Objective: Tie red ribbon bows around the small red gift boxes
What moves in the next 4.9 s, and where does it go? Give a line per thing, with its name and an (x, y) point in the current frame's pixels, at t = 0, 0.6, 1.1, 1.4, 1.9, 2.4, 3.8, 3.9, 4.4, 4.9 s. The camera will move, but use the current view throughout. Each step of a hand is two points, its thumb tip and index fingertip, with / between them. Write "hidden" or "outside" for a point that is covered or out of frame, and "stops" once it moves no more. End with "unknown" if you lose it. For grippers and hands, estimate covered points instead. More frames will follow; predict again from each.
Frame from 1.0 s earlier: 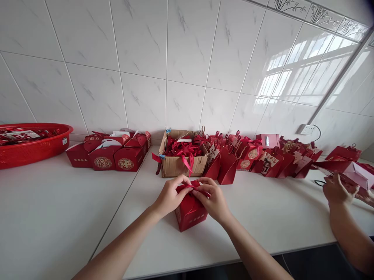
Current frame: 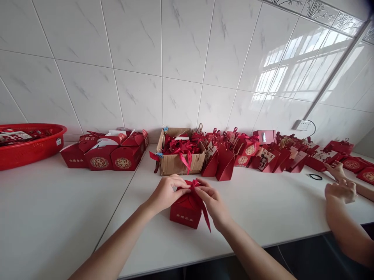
red gift box with ribbon bow: (187, 207) (187, 209) (189, 206) (189, 204) (189, 202) (189, 199) (191, 201) (190, 200) (193, 196) (193, 197)
left hand: (190, 189)/(193, 190) (189, 191)/(193, 191) (189, 190)/(194, 190) (186, 190)/(194, 191) (184, 188)/(189, 187) (180, 187)/(183, 189) (188, 193)/(183, 195) (189, 191)/(182, 194) (185, 188)/(178, 192) (191, 186)/(177, 191)
right hand: (196, 187)/(191, 193) (203, 191)/(198, 182) (206, 192)/(204, 197) (200, 188)/(193, 185) (203, 186)/(188, 198) (203, 188)/(188, 199) (202, 190)/(190, 201) (203, 190)/(190, 201) (205, 183)/(189, 182) (197, 181)/(191, 175)

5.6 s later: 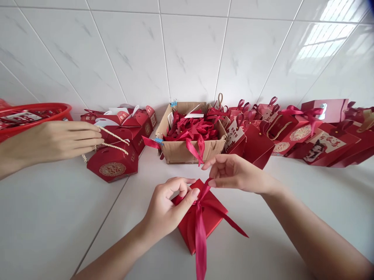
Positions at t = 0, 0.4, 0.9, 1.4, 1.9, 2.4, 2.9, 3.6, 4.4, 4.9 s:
red gift box with ribbon bow: (200, 216) (200, 215) (200, 220) (199, 218) (199, 214) (198, 212) (192, 212) (192, 208) hidden hidden
left hand: (195, 192)/(179, 204) (193, 186)/(196, 204) (199, 196)/(177, 205) (200, 199)/(174, 204) (199, 196)/(174, 202) (198, 195)/(171, 200) (179, 169)/(176, 198) (169, 165)/(177, 179) (196, 183)/(200, 188) (204, 186)/(205, 197)
right hand: (210, 187)/(204, 174) (208, 194)/(213, 194) (203, 195)/(214, 198) (205, 188)/(221, 196) (206, 182)/(223, 190) (206, 180)/(223, 188) (211, 168)/(206, 181) (219, 244)/(186, 194) unknown

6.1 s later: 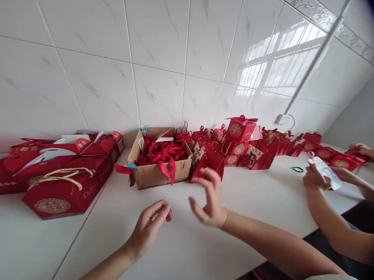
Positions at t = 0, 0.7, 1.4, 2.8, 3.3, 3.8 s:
red gift box with gold rope handles: (63, 191) (59, 192) (153, 218) (163, 214) (161, 214) (157, 226)
red satin ribbon: hidden hidden hidden (184, 166) (198, 181) (218, 203)
left hand: (168, 205)/(166, 221) (78, 194)/(14, 189) (150, 232)/(114, 193) (154, 201)/(156, 194) (149, 199)/(149, 192) (150, 197)/(152, 197)
right hand: (197, 196)/(197, 178) (159, 206)/(155, 190) (169, 186)/(162, 189) (186, 163)/(185, 172) unknown

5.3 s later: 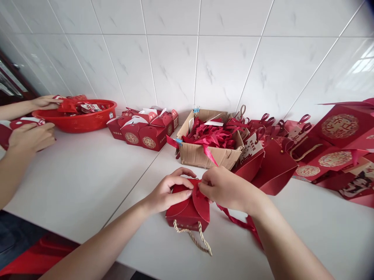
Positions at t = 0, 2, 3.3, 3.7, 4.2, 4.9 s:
red gift box with gold rope handles: (188, 206) (188, 204) (184, 213) (191, 200) stops
red satin ribbon: (237, 219) (236, 191) (206, 212) (192, 191) (196, 194) (207, 184)
left hand: (192, 191)/(194, 194) (183, 202)/(183, 187) (176, 176)/(167, 190) (153, 156)/(154, 170) (152, 153)/(148, 164) (175, 177)/(160, 188)
right hand: (205, 189)/(217, 193) (259, 134)/(259, 141) (179, 183)/(175, 186) (219, 185)/(205, 182) (224, 204)/(227, 212) (238, 183)/(254, 191)

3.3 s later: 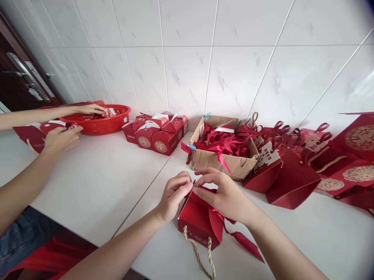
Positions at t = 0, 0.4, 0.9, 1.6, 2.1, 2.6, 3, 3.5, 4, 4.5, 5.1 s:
red gift box with gold rope handles: (202, 220) (209, 207) stops
red satin ribbon: (225, 222) (209, 198) (213, 201) (223, 191) (211, 197) (219, 193) (228, 193) (228, 194) (199, 176) (205, 168) (238, 135)
left hand: (193, 182)/(183, 195) (171, 160)/(171, 174) (168, 157)/(164, 168) (188, 181)/(174, 192) (185, 189)/(181, 190) (198, 195)/(194, 188) (177, 153)/(179, 156) (181, 90)/(178, 87) (180, 81)/(178, 75) (202, 96)/(201, 81) (233, 119)/(234, 118)
right hand: (196, 189)/(192, 191) (236, 193)/(220, 189) (242, 214)/(246, 222) (257, 192)/(276, 202) (228, 211)/(236, 210) (238, 195)/(253, 195) (266, 177)/(280, 185) (288, 169)/(279, 154) (282, 153)/(265, 151) (255, 123)/(235, 133) (256, 131)/(228, 125)

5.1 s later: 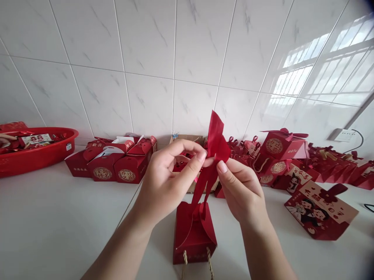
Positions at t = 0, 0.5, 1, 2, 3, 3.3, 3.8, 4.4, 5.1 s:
red satin ribbon: (210, 167) (207, 174) (198, 217) (205, 215) (204, 215) (204, 217) (204, 214) (207, 210) (207, 213)
left hand: (205, 155)/(205, 154) (204, 161)/(211, 154) (184, 142)/(175, 150) (186, 145)/(185, 144) (177, 137)/(176, 143) (175, 137)/(173, 143) (170, 132)/(169, 137) (175, 136)/(174, 138) (186, 142)/(187, 145)
right hand: (220, 162)/(203, 161) (219, 170)/(199, 172) (238, 161)/(224, 168) (257, 153)/(257, 158) (255, 150)/(251, 153) (258, 153)/(259, 154) (262, 146)/(262, 146) (264, 146)/(264, 145) (254, 151)/(248, 151)

